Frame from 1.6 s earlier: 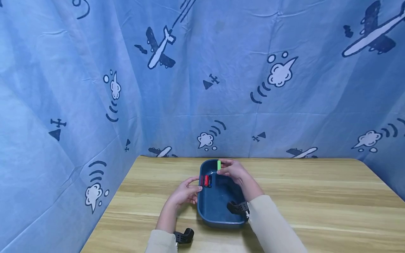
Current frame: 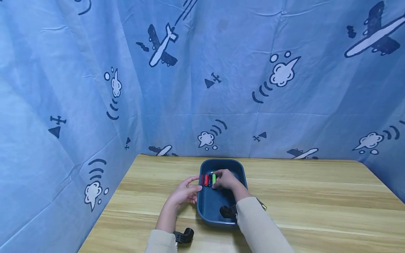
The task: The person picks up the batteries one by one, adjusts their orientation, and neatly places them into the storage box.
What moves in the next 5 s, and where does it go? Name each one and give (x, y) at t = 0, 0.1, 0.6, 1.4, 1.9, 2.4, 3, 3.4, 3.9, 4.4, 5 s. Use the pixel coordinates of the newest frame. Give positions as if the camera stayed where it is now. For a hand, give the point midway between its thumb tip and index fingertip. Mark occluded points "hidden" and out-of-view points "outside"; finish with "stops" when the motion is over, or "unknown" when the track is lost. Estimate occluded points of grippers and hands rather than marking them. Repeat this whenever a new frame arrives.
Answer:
black and gold battery: (261, 204) (261, 204) (261, 204) (261, 204) (261, 204) (261, 204) (260, 203) (260, 194) (259, 180) (257, 171) (248, 167)
right hand: (219, 180) (219, 180) (219, 180) (227, 175) (259, 173) (263, 197) (265, 206) (265, 196) (264, 182) (263, 170) (255, 168)

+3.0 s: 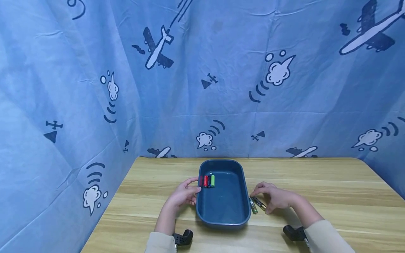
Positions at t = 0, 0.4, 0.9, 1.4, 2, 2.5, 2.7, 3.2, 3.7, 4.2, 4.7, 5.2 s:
black and gold battery: (259, 203) (259, 194) (258, 180) (256, 171) (247, 167) (241, 165) (237, 163) (231, 162) (227, 161) (225, 162) (221, 164) (221, 166)
right hand: (265, 206) (264, 196) (263, 181) (262, 170) (253, 167) (247, 165) (244, 164) (237, 162) (233, 160) (231, 161) (227, 164) (226, 167)

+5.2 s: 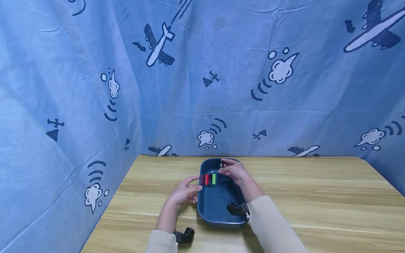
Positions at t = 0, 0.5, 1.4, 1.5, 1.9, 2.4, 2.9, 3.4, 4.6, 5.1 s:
black and gold battery: (222, 165) (220, 168) (219, 178) stops
right hand: (228, 165) (225, 167) (224, 177) (224, 178) (223, 179) (223, 179) (224, 179) (236, 158) (259, 204) (259, 205)

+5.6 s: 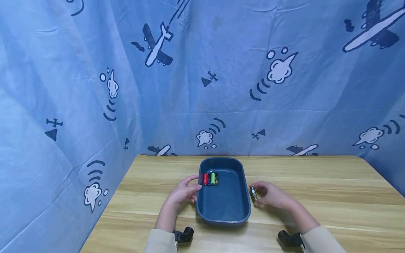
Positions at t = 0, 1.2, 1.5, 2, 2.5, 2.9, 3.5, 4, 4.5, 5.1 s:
light green battery: (213, 179) (213, 179) (213, 179) (215, 179) (218, 180) (223, 181) (230, 182) stops
black and gold battery: (216, 179) (216, 179) (216, 179) (218, 180) (222, 182) (227, 183) (233, 183) stops
green and silver battery: (254, 195) (242, 170) (239, 168) (239, 166) (239, 165) (238, 165) (239, 166) (240, 169) (239, 177) (238, 182)
dark blue storage box: (223, 191) (223, 191) (223, 191) (225, 192) (229, 194) (235, 195) (243, 196) stops
left hand: (207, 181) (207, 182) (207, 181) (209, 182) (213, 183) (219, 184) (226, 185) stops
right hand: (258, 195) (247, 170) (245, 169) (245, 167) (244, 165) (244, 165) (244, 166) (246, 170) (245, 178) (245, 183)

